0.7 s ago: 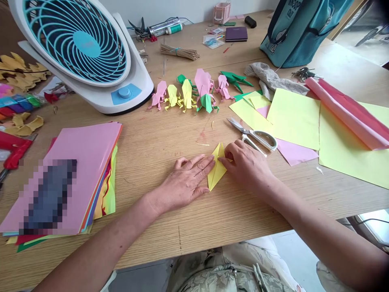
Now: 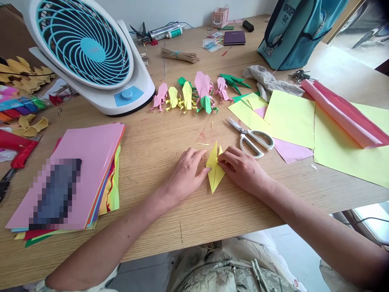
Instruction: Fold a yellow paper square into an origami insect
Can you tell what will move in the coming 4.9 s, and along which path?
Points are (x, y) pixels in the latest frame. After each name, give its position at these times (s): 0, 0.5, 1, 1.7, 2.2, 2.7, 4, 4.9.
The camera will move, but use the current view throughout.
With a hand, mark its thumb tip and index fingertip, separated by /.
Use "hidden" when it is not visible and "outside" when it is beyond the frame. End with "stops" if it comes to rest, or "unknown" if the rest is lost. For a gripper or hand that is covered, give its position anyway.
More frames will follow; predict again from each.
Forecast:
left hand: (208, 168)/(210, 154) (212, 168)/(210, 172) (214, 165)/(205, 172) (210, 166)/(202, 171) (209, 171)/(213, 149) (209, 169)/(220, 148) (199, 179)/(210, 171) (201, 181)/(213, 170)
right hand: (222, 162)/(220, 165) (225, 171)/(222, 167) (221, 188)/(216, 187) (219, 182)/(214, 173) (219, 181)/(213, 171) (219, 181)/(214, 169) (217, 181)/(212, 169) (221, 180)/(216, 168)

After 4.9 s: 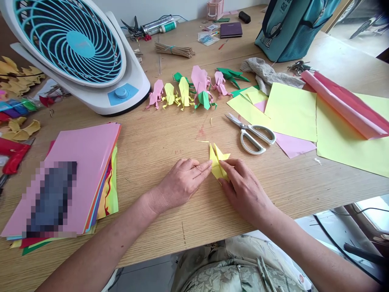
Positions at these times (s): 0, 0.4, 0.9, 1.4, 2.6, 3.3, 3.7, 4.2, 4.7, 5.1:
left hand: (201, 180)/(213, 168) (201, 179)/(215, 166) (202, 178)/(217, 166) (201, 178)/(216, 166) (215, 195)/(218, 163) (212, 184)/(218, 161) (217, 186)/(221, 156) (225, 188)/(232, 155) (226, 178)/(226, 149) (223, 157)/(222, 136)

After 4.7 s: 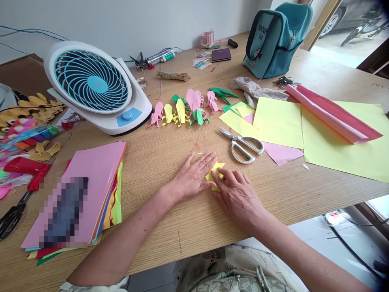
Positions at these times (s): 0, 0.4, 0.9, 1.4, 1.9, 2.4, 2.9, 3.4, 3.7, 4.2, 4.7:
yellow folded origami paper: (214, 173) (213, 172) (213, 173) (207, 169) (205, 171) (203, 170) (204, 174) (201, 172) (201, 165) (205, 171) (212, 169)
left hand: (218, 187)/(218, 159) (216, 168)/(214, 148) (208, 171)/(205, 168) (208, 165)/(203, 164) (211, 170)/(204, 168) (208, 168)/(206, 164) (210, 172)/(207, 167) (210, 171)/(213, 166) (205, 166)/(203, 161) (212, 172)/(205, 166) (206, 172)/(207, 169)
right hand: (215, 190)/(211, 174) (215, 190)/(211, 174) (222, 177)/(220, 169) (210, 167)/(214, 167) (208, 170)/(210, 158) (206, 171)/(208, 164) (208, 164)/(212, 171) (211, 166)/(214, 164) (212, 163)/(215, 162) (216, 158)/(217, 161) (217, 160)/(219, 161)

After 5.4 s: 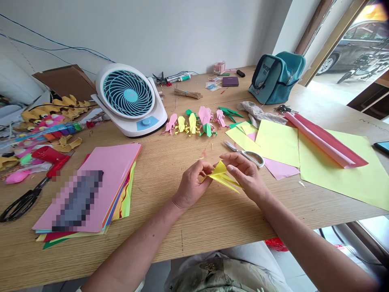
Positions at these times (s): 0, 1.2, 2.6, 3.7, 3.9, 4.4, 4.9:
yellow folded origami paper: (221, 174) (221, 173) (213, 172) (210, 177) (210, 177) (202, 170) (201, 169)
left hand: (213, 175)/(214, 173) (222, 176)/(213, 179) (218, 172)/(215, 169) (216, 171)/(211, 172) (215, 170)/(210, 172) (205, 161)/(203, 163) (203, 159)/(201, 161)
right hand: (227, 167)/(222, 159) (220, 172)/(224, 175) (216, 172)/(219, 175) (211, 179)/(218, 186) (210, 183)/(211, 192) (207, 190)/(209, 193) (207, 189)/(215, 197)

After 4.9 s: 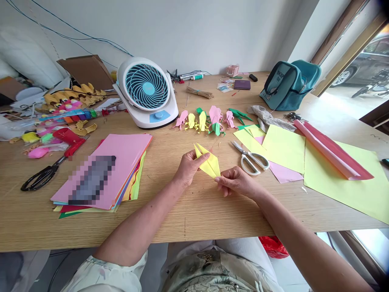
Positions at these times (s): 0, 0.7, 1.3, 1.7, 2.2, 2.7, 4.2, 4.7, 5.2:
yellow folded origami paper: (208, 163) (211, 167) (217, 185) (219, 174) (217, 167) (217, 173) (216, 169) (219, 164) (214, 165)
left hand: (212, 154)/(209, 156) (208, 152)/(204, 156) (222, 170)/(215, 171) (214, 157)/(216, 159) (219, 163)/(213, 167) (220, 166)/(215, 171) (219, 163)/(213, 167) (216, 159)/(216, 163) (210, 161)/(210, 160)
right hand: (213, 181)/(220, 190) (220, 190)/(228, 197) (220, 179)/(226, 183) (221, 171)/(230, 176) (221, 170)/(226, 175) (221, 170)/(223, 173) (221, 165)/(221, 166) (224, 160)/(226, 164) (232, 160)/(238, 149)

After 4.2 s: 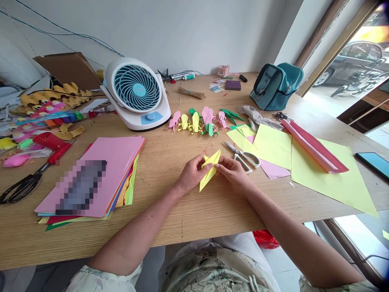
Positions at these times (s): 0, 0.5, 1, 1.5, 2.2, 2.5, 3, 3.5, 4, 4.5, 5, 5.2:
yellow folded origami paper: (210, 170) (213, 165) (209, 166) (208, 167) (207, 169) (208, 167) (207, 165) (211, 166) (212, 166) (217, 159) (218, 160) (215, 164)
left hand: (213, 164)/(207, 168) (210, 160)/(210, 164) (204, 162)/(204, 161) (204, 165)/(205, 163) (203, 167)/(205, 166) (202, 166)/(204, 164) (201, 162)/(201, 160) (207, 164)/(206, 158) (214, 168)/(211, 170) (212, 166)/(207, 170) (216, 177)/(206, 179) (215, 170)/(212, 171)
right hand: (215, 165)/(215, 167) (218, 160)/(219, 164) (226, 160)/(230, 149) (215, 175)/(210, 172) (212, 175)/(208, 176) (214, 172)/(208, 172) (219, 168)/(216, 159) (219, 165)/(220, 155) (218, 165)/(222, 151) (220, 160)/(224, 150) (225, 157)/(229, 150) (221, 160)/(223, 152)

